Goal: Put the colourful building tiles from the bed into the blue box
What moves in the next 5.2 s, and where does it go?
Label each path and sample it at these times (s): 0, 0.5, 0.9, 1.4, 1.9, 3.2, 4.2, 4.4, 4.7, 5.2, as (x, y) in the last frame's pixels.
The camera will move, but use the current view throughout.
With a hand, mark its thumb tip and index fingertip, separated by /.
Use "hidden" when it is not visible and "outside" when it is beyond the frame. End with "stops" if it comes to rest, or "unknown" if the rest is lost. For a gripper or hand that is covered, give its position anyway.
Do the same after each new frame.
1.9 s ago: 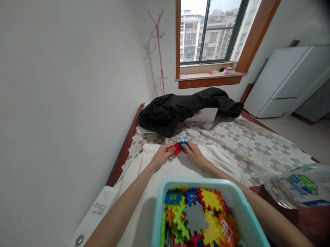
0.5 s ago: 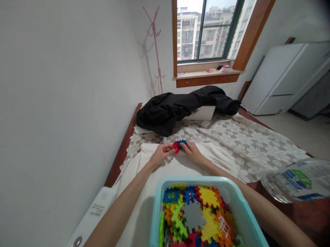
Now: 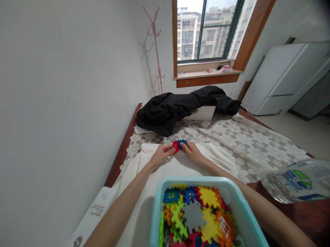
left hand: (177, 149)/(180, 148) (174, 146)/(178, 150) (172, 144)/(177, 147) (171, 142)/(177, 146) (171, 142)/(177, 147) (174, 148)/(175, 145) (178, 151)/(175, 151) (178, 152)/(175, 149) (176, 148)/(175, 146) (174, 145)/(172, 145)
right hand: (181, 143)/(184, 151) (177, 149)/(178, 151) (178, 148)/(176, 146) (177, 150)/(178, 138) (177, 150)/(178, 139) (176, 153)/(175, 143) (178, 154)/(174, 143) (178, 155)/(174, 143) (178, 153)/(175, 142) (178, 150)/(177, 141)

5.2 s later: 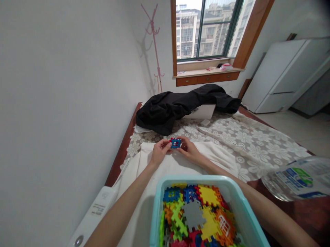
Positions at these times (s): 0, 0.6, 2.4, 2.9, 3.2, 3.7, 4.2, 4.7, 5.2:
light blue plastic box: (205, 214) (205, 214) (200, 200) (196, 196) (195, 197) (190, 198) (192, 195) (186, 166) (189, 164)
red window tile: (172, 141) (172, 142) (183, 201) (183, 201) (183, 201) hidden hidden hidden hidden
blue window tile: (176, 143) (176, 144) (207, 223) (207, 223) (207, 223) hidden hidden hidden hidden
left hand: (173, 144)/(171, 144) (174, 144)/(171, 142) outside/(157, 220) (154, 226)/(154, 202) (148, 217)/(156, 187) (144, 193)/(153, 178) (154, 178)/(155, 177) (156, 163)/(157, 163) (158, 165)/(158, 156)
right hand: (177, 149)/(177, 140) (178, 145)/(177, 144) (211, 175)/(201, 174) (222, 186)/(202, 181) (210, 166)/(192, 166) (233, 179)/(216, 174) (222, 172)/(222, 177) (208, 158)/(211, 159) (208, 159)/(214, 166)

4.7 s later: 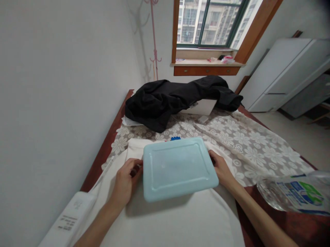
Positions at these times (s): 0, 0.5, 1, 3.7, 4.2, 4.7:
light blue plastic box: (179, 169) (182, 167) (181, 163) (180, 218) (182, 215) (179, 217)
left hand: (144, 167)/(146, 166) (147, 170)/(148, 157) (146, 168)/(147, 157) (122, 191)/(130, 194) (118, 217)/(120, 227) (107, 226)/(137, 201)
right hand: (205, 161)/(208, 163) (205, 163)/(211, 171) (205, 163)/(211, 172) unknown

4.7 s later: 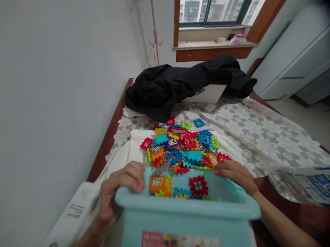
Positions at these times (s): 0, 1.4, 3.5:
light blue plastic box: (186, 211) (189, 168) hidden
left hand: (106, 224)/(140, 194) (143, 160)/(144, 155) unknown
right hand: (224, 182)/(213, 174) (243, 150)/(233, 162) (258, 214)/(232, 225)

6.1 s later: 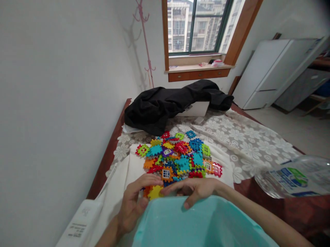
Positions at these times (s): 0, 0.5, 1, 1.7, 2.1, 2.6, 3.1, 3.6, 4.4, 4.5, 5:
light blue plastic box: (201, 225) (198, 222) (185, 216) (187, 215) (185, 213) stops
handful of red, purple and green tiles: hidden hidden hidden (198, 178) (198, 178) (200, 175) (202, 161) (204, 194) (192, 208) stops
left hand: (147, 200)/(160, 185) (150, 203)/(158, 232) (135, 200)/(145, 221) (152, 210)/(160, 196) (148, 202)/(154, 201) stops
right hand: (187, 217)/(163, 194) (187, 196)/(166, 191) (196, 177)/(169, 187) (201, 160)/(202, 159) (198, 176)/(205, 167) (200, 179)/(203, 173) (207, 161)/(207, 154) (215, 208)/(203, 190) (200, 152)/(198, 147) (201, 151)/(200, 149) (200, 153)/(195, 146)

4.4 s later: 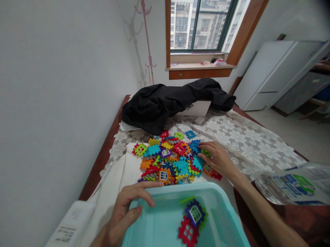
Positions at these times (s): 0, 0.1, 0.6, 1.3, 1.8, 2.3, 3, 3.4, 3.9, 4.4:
light blue plastic box: (183, 218) (183, 217) (183, 218) (183, 211) stops
handful of blue and green tiles: (199, 148) (199, 148) (200, 150) (211, 146) (203, 150) (214, 144) (213, 156) (209, 160) (205, 156) (224, 164)
right hand: (200, 154)/(198, 149) (201, 153)/(200, 151) (200, 155)/(195, 147) (207, 144)/(209, 143) (198, 152)/(197, 143) (218, 140)/(212, 136) (210, 162)/(204, 152) (206, 168)/(197, 152) (207, 161)/(201, 150) (221, 172)/(213, 157)

